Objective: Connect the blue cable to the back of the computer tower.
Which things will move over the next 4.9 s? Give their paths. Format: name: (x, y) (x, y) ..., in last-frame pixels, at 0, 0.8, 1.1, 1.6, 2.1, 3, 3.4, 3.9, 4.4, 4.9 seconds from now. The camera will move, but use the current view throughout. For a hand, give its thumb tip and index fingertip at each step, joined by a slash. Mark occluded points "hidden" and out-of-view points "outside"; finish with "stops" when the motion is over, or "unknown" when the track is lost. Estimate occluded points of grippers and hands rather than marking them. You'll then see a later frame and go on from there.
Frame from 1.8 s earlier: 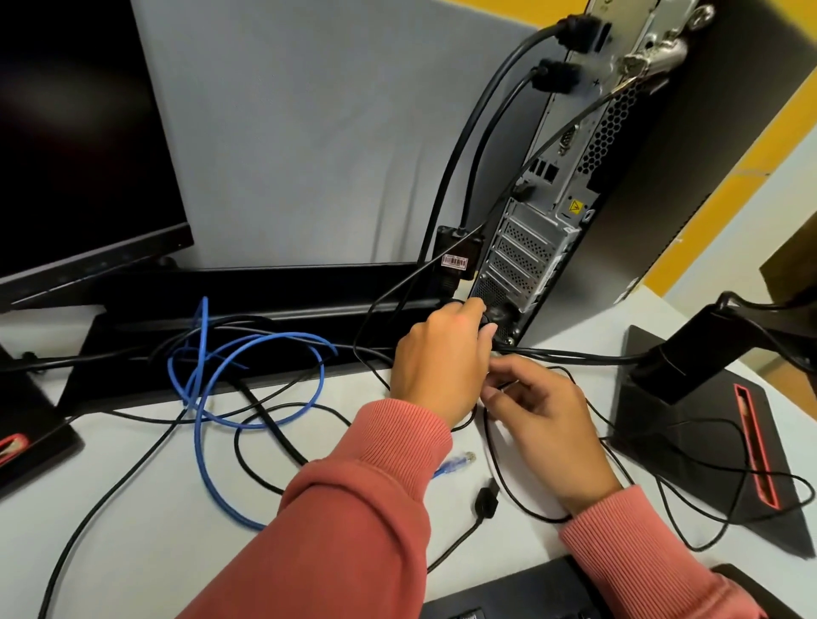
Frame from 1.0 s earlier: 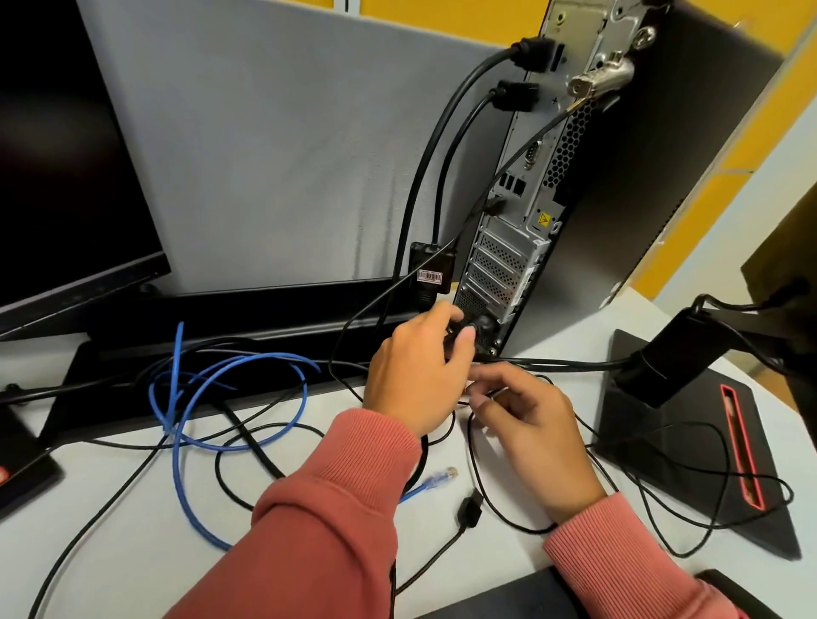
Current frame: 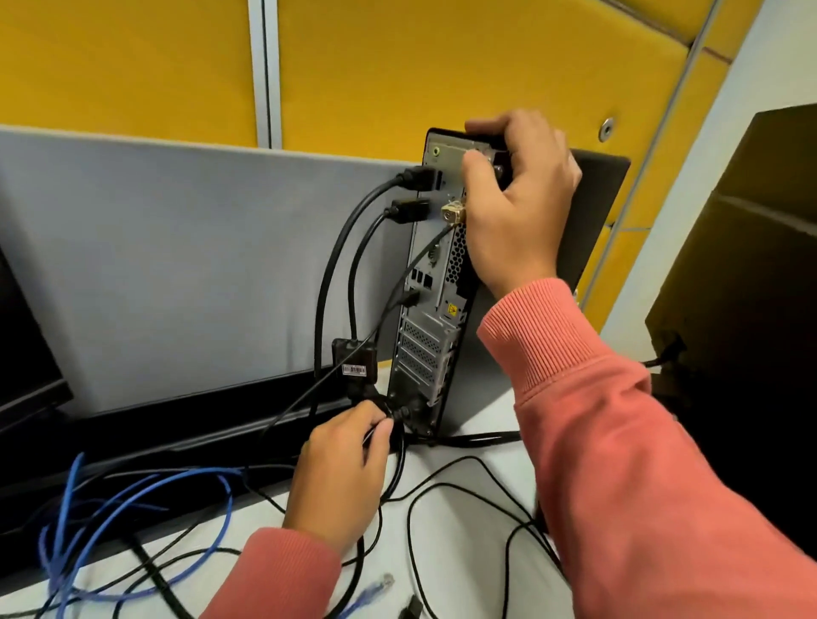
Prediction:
blue ethernet cable: (102, 526) (102, 526) (102, 526) (102, 526) (102, 526) (102, 526) (69, 508) outside outside outside
thick black power cable: (383, 498) (374, 517) (375, 523) (377, 501) (358, 519) (322, 607) stops
left hand: (387, 418)/(386, 441) (392, 417)/(391, 442) (390, 416)/(389, 443) (391, 421)/(394, 439) (358, 500)/(370, 429) (180, 562)/(206, 553) (46, 537)/(64, 551) outside outside (45, 585)/(77, 583)
right hand: (478, 150)/(468, 142) (477, 153)/(466, 142) (477, 155)/(467, 144) (473, 161)/(465, 145) (481, 157)/(474, 144) (315, 606)/(306, 580) (324, 617)/(325, 609) (306, 585)/(303, 577) (149, 522)/(107, 516) (263, 292)/(163, 265)

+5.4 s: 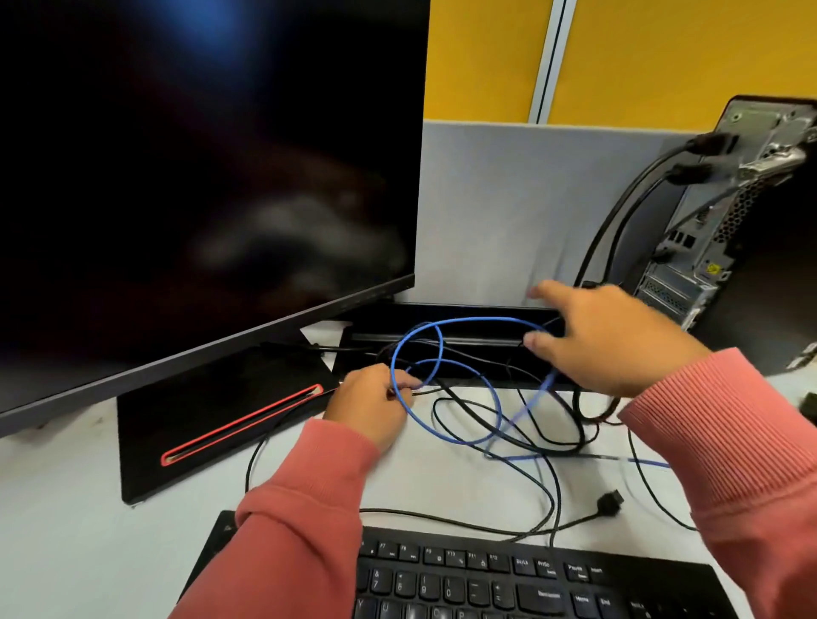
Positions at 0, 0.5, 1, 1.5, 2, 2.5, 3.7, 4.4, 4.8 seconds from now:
blue ethernet cable: (453, 320) (422, 329) (438, 318) (494, 244) (553, 248) (569, 216) (565, 225) (560, 177) (506, 93)
thin black USB cable: (460, 525) (460, 525) (460, 525) (460, 525) (460, 525) (460, 525) (585, 491) hidden hidden
left hand: (402, 391)/(419, 383) (418, 400)/(430, 362) (410, 364)/(409, 373) (400, 359)/(411, 364) (415, 392)/(412, 391) (519, 262)/(506, 293) (469, 157)/(489, 194) (455, 168)/(444, 230) (432, 85)/(422, 174)
right hand: (524, 333)/(527, 292) (438, 333)/(435, 346) (443, 269)/(451, 259) (540, 146)/(541, 98) (605, 155)/(630, 47) (661, 97)/(656, 58) (662, 113)/(647, 210) (669, 184)/(719, 212) (620, 253)/(634, 287)

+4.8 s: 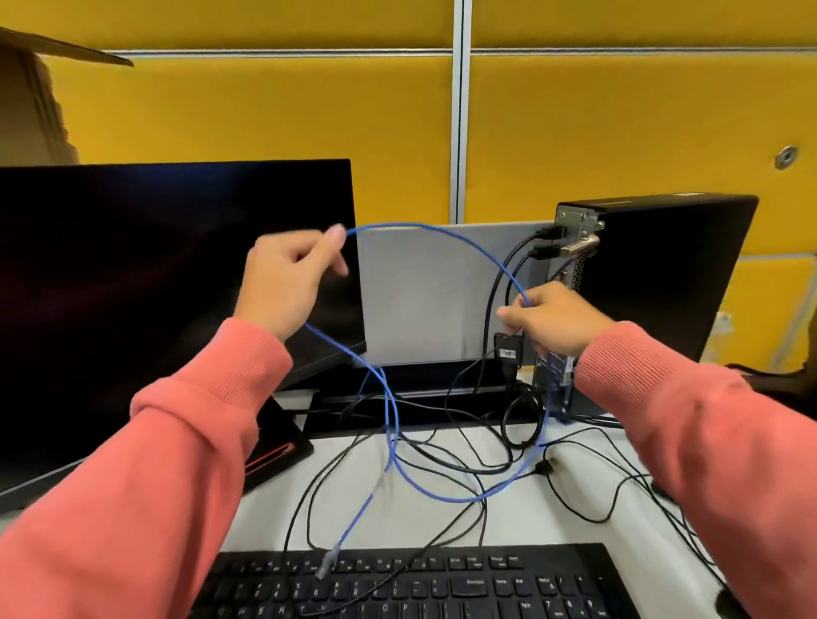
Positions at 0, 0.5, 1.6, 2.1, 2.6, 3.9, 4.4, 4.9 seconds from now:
blue ethernet cable: (389, 226) (433, 318) (517, 334) (434, 390) (461, 456) (387, 415) (380, 385) (372, 341)
thin black USB cable: (447, 523) (447, 523) (398, 492) (382, 493) (375, 470) (376, 472) (385, 476) (397, 456)
left hand: (342, 227)/(344, 275) (442, 109)/(447, 176) (369, 368)/(360, 345) (366, 342)/(370, 359) (359, 325)/(384, 323) (410, 386)/(380, 354) (371, 353)/(364, 367) (367, 282)/(385, 290)
right hand: (499, 311)/(512, 334) (383, 333)/(377, 367) (499, 181)/(501, 183) (427, 339)/(411, 340) (456, 418)/(440, 437) (406, 345)/(407, 316) (456, 442)/(431, 425) (456, 347)/(445, 333)

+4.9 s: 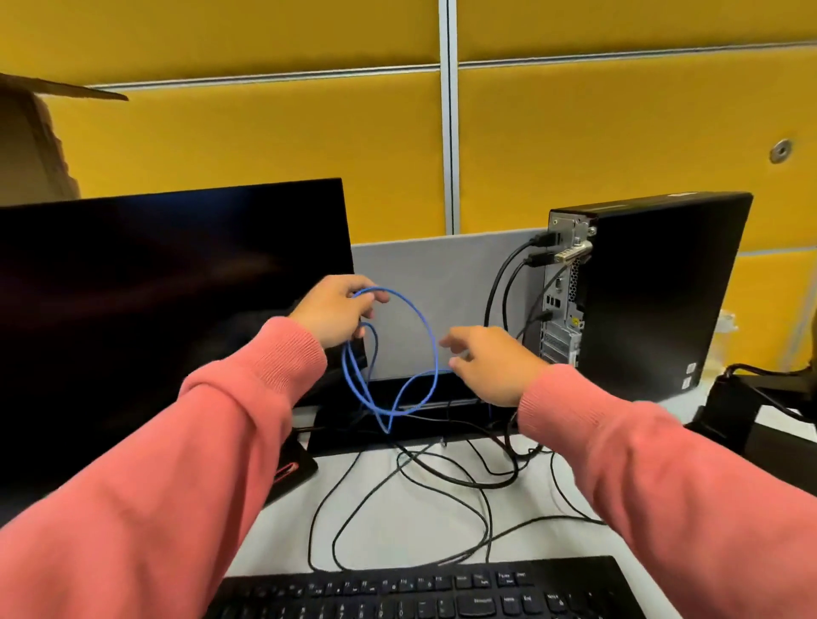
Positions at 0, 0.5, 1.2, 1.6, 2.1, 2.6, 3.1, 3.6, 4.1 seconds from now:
blue ethernet cable: (370, 357) (347, 363) (451, 342) (444, 373) (474, 360) (487, 336) (465, 305) (428, 360) (449, 340)
left hand: (363, 298)/(382, 306) (345, 259)/(367, 248) (405, 358)/(407, 343) (407, 401)/(399, 407) (446, 382)/(458, 377) (512, 353)/(516, 347) (407, 332)/(415, 360) (376, 333)/(383, 343) (404, 374)/(408, 385)
right hand: (455, 359)/(443, 346) (461, 372)/(446, 368) (471, 190)/(460, 210) (508, 233)/(492, 235) (495, 246)/(480, 245) (490, 240)/(504, 231) (515, 203)/(496, 185) (478, 281)/(449, 277) (472, 238)/(443, 230)

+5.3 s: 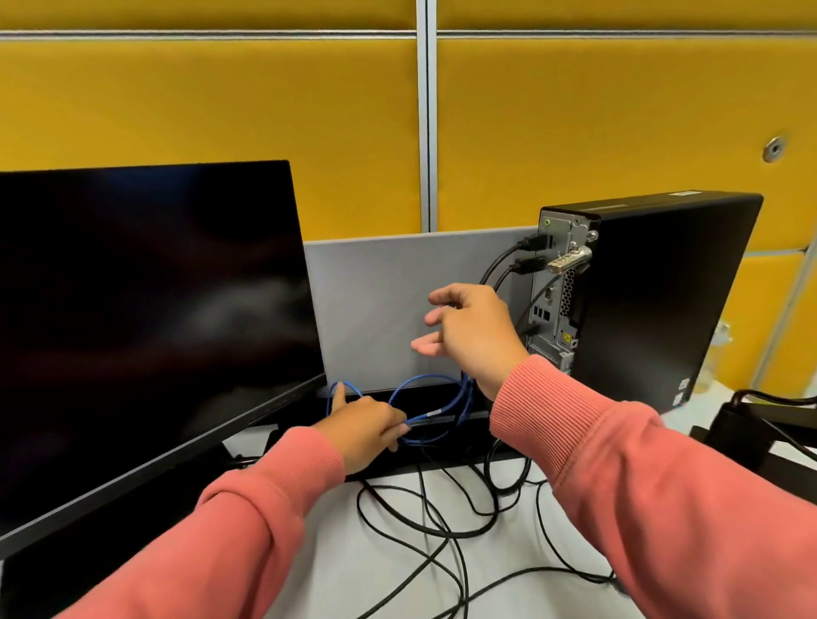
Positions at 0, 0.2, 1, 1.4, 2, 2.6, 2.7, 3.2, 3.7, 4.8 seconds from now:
blue ethernet cable: (428, 402) (427, 400) (398, 402) (410, 392) (427, 403) (463, 372) (468, 368) (463, 376) (420, 381) (419, 372)
left hand: (401, 419)/(392, 439) (390, 424)/(394, 427) (394, 343)/(404, 340) (414, 340)/(430, 339) (446, 357)/(457, 363) (497, 336)/(500, 351) (504, 332)/(508, 348) (521, 324)/(509, 338) (510, 345)/(513, 338) (527, 320)/(523, 326)
right hand: (452, 321)/(431, 301) (446, 331)/(437, 334) (399, 354)/(394, 343) (441, 346)/(425, 345) (454, 343)/(454, 343) (599, 245)/(591, 222) (620, 213)/(611, 182) (590, 219)/(572, 210) (592, 226)/(573, 209) (593, 226)/(573, 209)

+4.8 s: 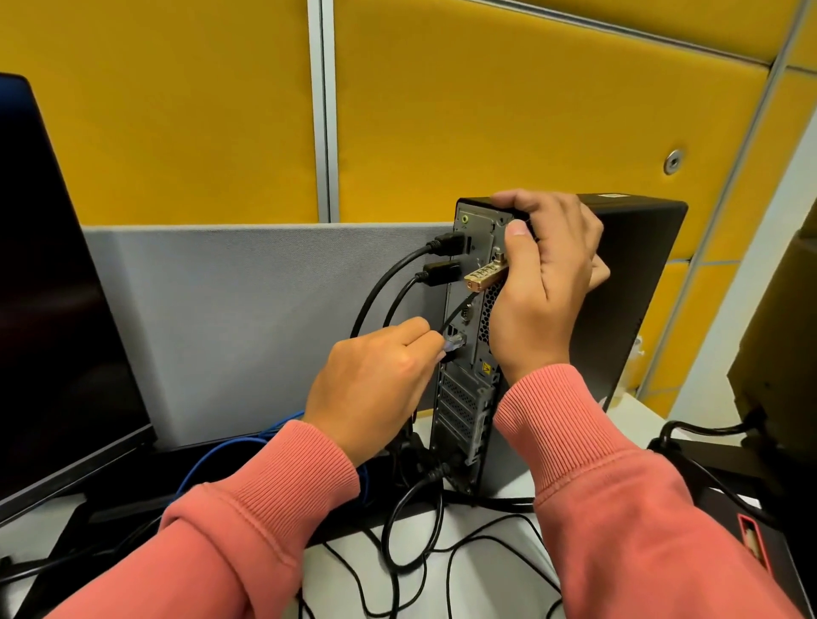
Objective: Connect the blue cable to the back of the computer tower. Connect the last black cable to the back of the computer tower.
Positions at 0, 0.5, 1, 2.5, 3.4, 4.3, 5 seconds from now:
blue ethernet cable: (294, 419) (297, 418) (296, 415) (386, 398) (262, 472) stops
thin black USB cable: (304, 604) (304, 604) (304, 604) (304, 604) (304, 604) outside outside
left hand: (438, 346)/(433, 353) (426, 346)/(424, 353) (428, 351)/(427, 355) (352, 429)/(405, 392) outside/(221, 609) outside outside
right hand: (521, 227)/(496, 202) (520, 229)/(496, 202) (520, 228)/(495, 203) (508, 225)/(489, 202) outside outside outside

